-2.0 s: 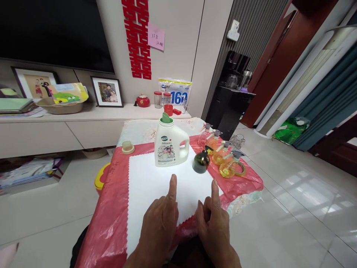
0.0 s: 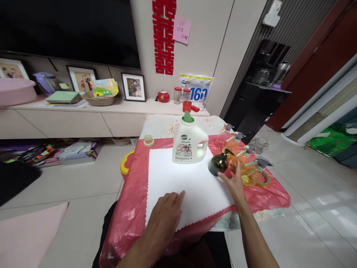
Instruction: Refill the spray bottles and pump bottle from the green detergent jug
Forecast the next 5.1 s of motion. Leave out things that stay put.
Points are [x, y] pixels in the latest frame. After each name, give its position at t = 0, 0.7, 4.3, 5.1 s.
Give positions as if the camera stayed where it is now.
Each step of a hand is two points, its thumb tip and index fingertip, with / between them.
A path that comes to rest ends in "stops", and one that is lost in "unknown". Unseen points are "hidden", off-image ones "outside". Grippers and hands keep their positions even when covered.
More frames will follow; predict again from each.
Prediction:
black pump head with tube: [226, 153] [228, 153] hidden [140, 157]
left hand: [173, 209]/[184, 193] [172, 216]/[184, 201] unknown
right hand: [219, 171]/[237, 159] [213, 167]/[232, 154] unknown

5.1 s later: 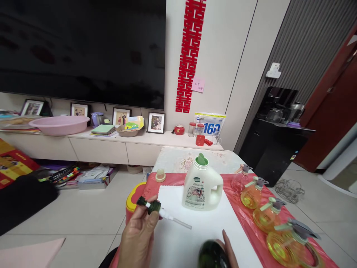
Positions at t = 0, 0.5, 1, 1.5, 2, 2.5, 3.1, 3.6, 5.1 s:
dark green round bottle: hidden [236, 193] [222, 161] [218, 159] [217, 158] [217, 157] [218, 156] [218, 155] [220, 149]
black pump head with tube: [153, 206] [166, 230] stops
left hand: [159, 210]/[156, 198] [173, 232]/[169, 224] stops

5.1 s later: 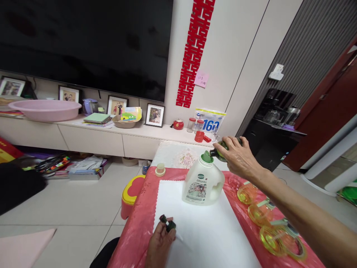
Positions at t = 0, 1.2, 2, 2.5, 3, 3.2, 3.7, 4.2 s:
dark green round bottle: [226, 148] [224, 142] [221, 141] [229, 165] [224, 244] [214, 250] [203, 258] [199, 267]
black pump head with tube: [169, 224] [169, 224] [169, 224] [168, 223] [164, 218] [163, 221] [177, 236] [183, 249]
left hand: [175, 228]/[171, 220] [175, 228]/[172, 220] [176, 227]/[172, 220] [176, 226]/[172, 220] [170, 220]/[167, 216] [170, 224]/[167, 216] [186, 249]/[181, 227] [192, 263]/[188, 239]
right hand: [232, 156]/[215, 145] [229, 149]/[213, 145] [221, 148]/[210, 144] [230, 175]/[226, 151] [228, 259]/[218, 227] [220, 266]/[210, 231] outside/[201, 234] outside/[197, 238]

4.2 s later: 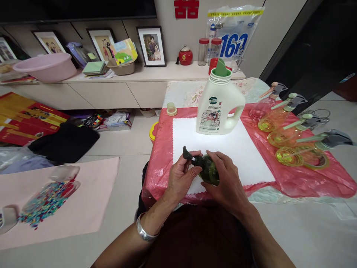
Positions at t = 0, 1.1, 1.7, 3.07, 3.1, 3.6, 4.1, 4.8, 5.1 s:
dark green round bottle: [210, 170] [208, 172] [205, 173] [203, 175] stops
black pump head with tube: [194, 159] [195, 159] [193, 159] [191, 161] [191, 162] [191, 161] [192, 163] [190, 163] [189, 166]
left hand: [202, 166]/[198, 153] [202, 168]/[197, 156] [198, 167]/[195, 155] [200, 173]/[195, 158] [200, 174]/[194, 159] [201, 175]/[196, 159] [203, 175]/[195, 160] [202, 173]/[194, 158] [203, 174]/[196, 164]
right hand: [208, 180]/[208, 153] [203, 184]/[209, 154] [199, 184]/[207, 153] [197, 187]/[205, 154] stops

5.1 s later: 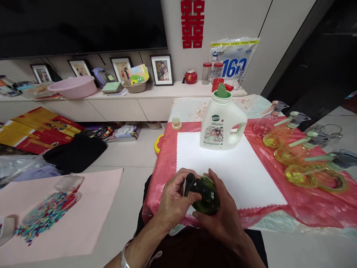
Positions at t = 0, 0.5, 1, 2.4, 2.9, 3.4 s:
dark green round bottle: [206, 195] [206, 194] [203, 200] [182, 112] [185, 115] [186, 114]
black pump head with tube: [192, 184] [192, 179] [196, 179] [176, 92] [184, 102] [185, 101]
left hand: [206, 193]/[199, 181] [207, 193]/[200, 178] [203, 195]/[203, 181] [180, 99]/[179, 93] [185, 106]/[185, 103] [185, 123]/[189, 120]
right hand: [200, 209]/[209, 172] [204, 207]/[211, 171] [199, 218]/[206, 172] unknown

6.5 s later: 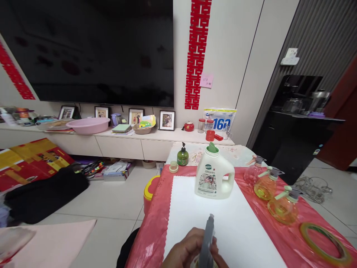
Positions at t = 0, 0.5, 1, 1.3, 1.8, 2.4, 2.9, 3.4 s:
yellow transparent spray bottle: hidden hidden [249, 238] [254, 177] [234, 152] [230, 148] [230, 147] [230, 145]
gray spray head with tube: hidden hidden [170, 206] [173, 214] stops

